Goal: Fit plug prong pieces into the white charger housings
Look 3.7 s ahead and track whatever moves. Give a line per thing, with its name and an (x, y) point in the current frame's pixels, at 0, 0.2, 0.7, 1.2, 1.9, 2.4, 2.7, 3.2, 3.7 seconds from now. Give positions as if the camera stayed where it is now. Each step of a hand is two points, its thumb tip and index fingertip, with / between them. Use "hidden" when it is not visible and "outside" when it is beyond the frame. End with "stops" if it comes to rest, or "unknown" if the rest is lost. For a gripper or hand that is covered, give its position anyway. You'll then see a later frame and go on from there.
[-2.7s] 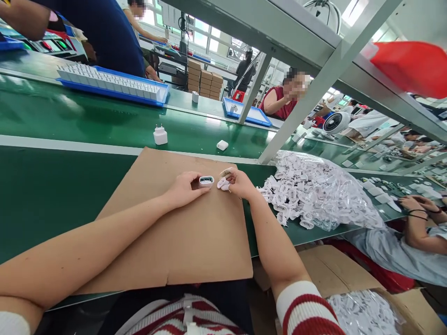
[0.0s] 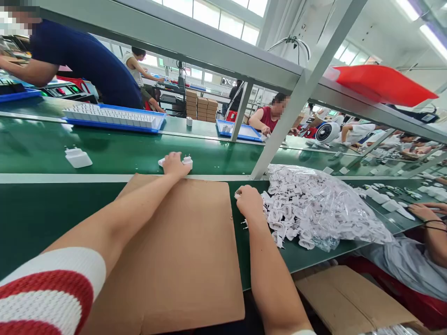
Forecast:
white charger housing: (187, 162) (177, 166) stops
white plug prong piece: (188, 158) (177, 160) stops
white charger housing: (161, 162) (164, 161) (171, 207) (163, 218) (138, 224) (116, 230) (114, 231) (107, 239) (140, 239)
white plug prong piece: (237, 195) (225, 192) (202, 203) (185, 207) (157, 216) (136, 225) (136, 227) (137, 230) (168, 226)
left hand: (187, 166)/(180, 156) (170, 164)/(161, 156) (191, 206)/(190, 189) (196, 226)/(197, 206) (192, 224)/(195, 213) (191, 225)/(192, 220) (191, 224)/(191, 220) (192, 225)/(190, 221) (194, 223)/(193, 218)
right hand: (237, 196)/(235, 196) (226, 189)/(227, 189) (208, 201)/(208, 193) (203, 204)/(204, 196) (194, 209)/(194, 196) (196, 213)/(187, 208) (198, 215)/(188, 210) (197, 215)/(188, 214) (202, 215)/(190, 207)

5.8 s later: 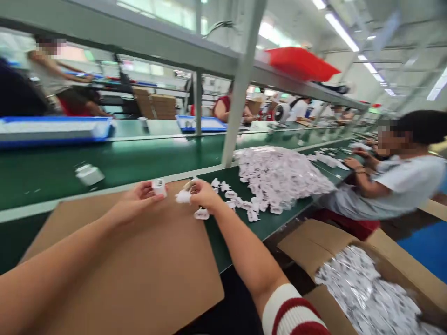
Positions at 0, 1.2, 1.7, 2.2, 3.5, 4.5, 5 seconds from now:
white charger housing: (159, 188) (140, 228) (142, 228) (142, 229) (144, 229) (110, 188) (61, 207)
white plug prong piece: hidden (134, 220) (138, 224) (136, 223) (138, 230) (102, 184) (41, 201)
white plug prong piece: hidden hidden hidden hidden hidden (197, 195) (182, 215)
left hand: (162, 197)/(162, 188) (166, 234)/(155, 214) (159, 235)/(163, 219) (158, 236)/(163, 215) (162, 230)/(163, 227) (125, 179)/(106, 172) unknown

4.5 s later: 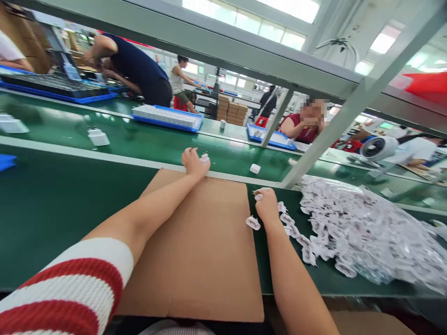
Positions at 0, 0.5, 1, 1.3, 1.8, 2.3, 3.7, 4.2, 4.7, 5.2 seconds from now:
white charger housing: (205, 163) (180, 164) stops
white plug prong piece: (205, 158) (179, 157) (179, 157) (179, 157) (179, 157) (179, 157) (179, 157) (179, 157) (179, 157) hidden
white charger housing: (255, 168) (255, 168) (255, 168) (255, 168) (244, 159) (239, 167) (225, 202) (224, 204) (229, 204) (203, 156)
white plug prong piece: (258, 196) (245, 206) (229, 218) (231, 200) (222, 204) (237, 190) (236, 200) (235, 205) (234, 202) (203, 152)

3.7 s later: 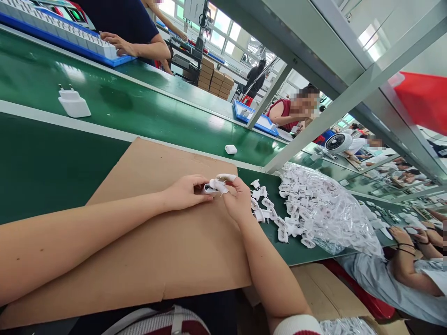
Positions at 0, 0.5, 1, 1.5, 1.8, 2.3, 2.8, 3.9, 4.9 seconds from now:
white charger housing: (210, 189) (207, 190) (211, 189) (180, 131) (170, 128) (153, 121) stops
white plug prong piece: (218, 185) (216, 190) (215, 186) (180, 126) (170, 122) (151, 113) stops
white charger housing: (230, 149) (230, 149) (230, 149) (230, 149) (230, 149) (239, 136) (224, 191) (209, 192) (216, 156)
white plug prong piece: hidden hidden hidden hidden hidden (238, 186) (240, 184) (215, 191) (213, 149)
left hand: (215, 198)/(214, 190) (215, 198)/(212, 194) (216, 198)/(214, 193) (190, 136)/(183, 133) (202, 129)/(196, 106) (212, 137)/(200, 124) (214, 197)/(216, 179) (212, 198)/(208, 192) (209, 162)/(204, 153)
right hand: (219, 184)/(218, 178) (218, 190)/(211, 182) (215, 188)/(213, 178) (246, 183)/(248, 179) (249, 179)/(246, 170) (217, 192)/(220, 173) (227, 181)/(227, 171) (219, 191)/(209, 183) (238, 197)/(242, 185)

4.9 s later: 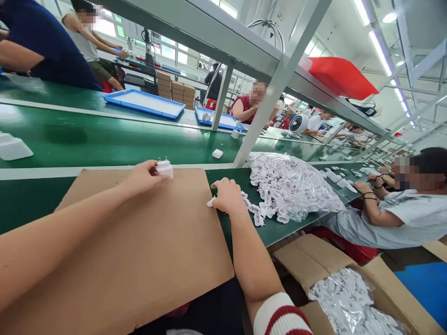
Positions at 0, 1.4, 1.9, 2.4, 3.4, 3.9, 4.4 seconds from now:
white charger housing: (165, 170) (103, 155) stops
white plug prong piece: (163, 164) (99, 147) stops
white charger housing: (217, 154) (217, 154) (217, 154) (217, 154) (170, 196) (172, 208) (172, 208)
white plug prong piece: hidden (190, 199) (186, 205) (183, 208) (193, 187) (178, 199) (178, 204)
left hand: (170, 176)/(165, 169) (168, 164)/(169, 164) (165, 164)/(166, 167) (169, 160)/(164, 156) (178, 204)/(171, 190) (181, 215)/(181, 205) (183, 216)/(182, 211)
right hand: (209, 201)/(211, 189) (178, 205)/(182, 192) (179, 211)/(179, 201) (181, 210)/(179, 204) (188, 187)/(190, 183) (180, 199)/(176, 191) (187, 208)/(174, 204)

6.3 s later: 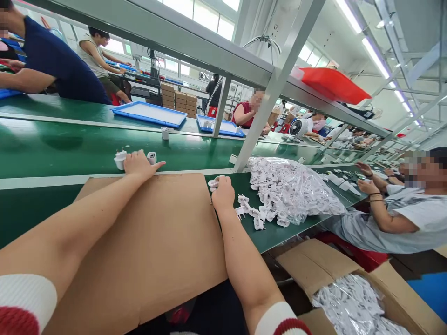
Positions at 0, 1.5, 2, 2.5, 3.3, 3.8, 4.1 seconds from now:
white charger housing: (152, 158) (147, 215) (144, 217) (134, 220) (137, 215) (133, 217) (128, 220)
white plug prong piece: (213, 184) (185, 204) (187, 199) (182, 208) stops
left hand: (161, 162)/(145, 156) (179, 217)/(184, 207) (176, 219)/(181, 212) (180, 222)/(179, 212) (180, 217)/(180, 214) (179, 218)/(180, 217) (179, 219)/(177, 219)
right hand: (220, 190)/(217, 182) (191, 204)/(181, 188) (181, 202)/(186, 191) (180, 211)/(181, 199) (183, 207)/(172, 202) stops

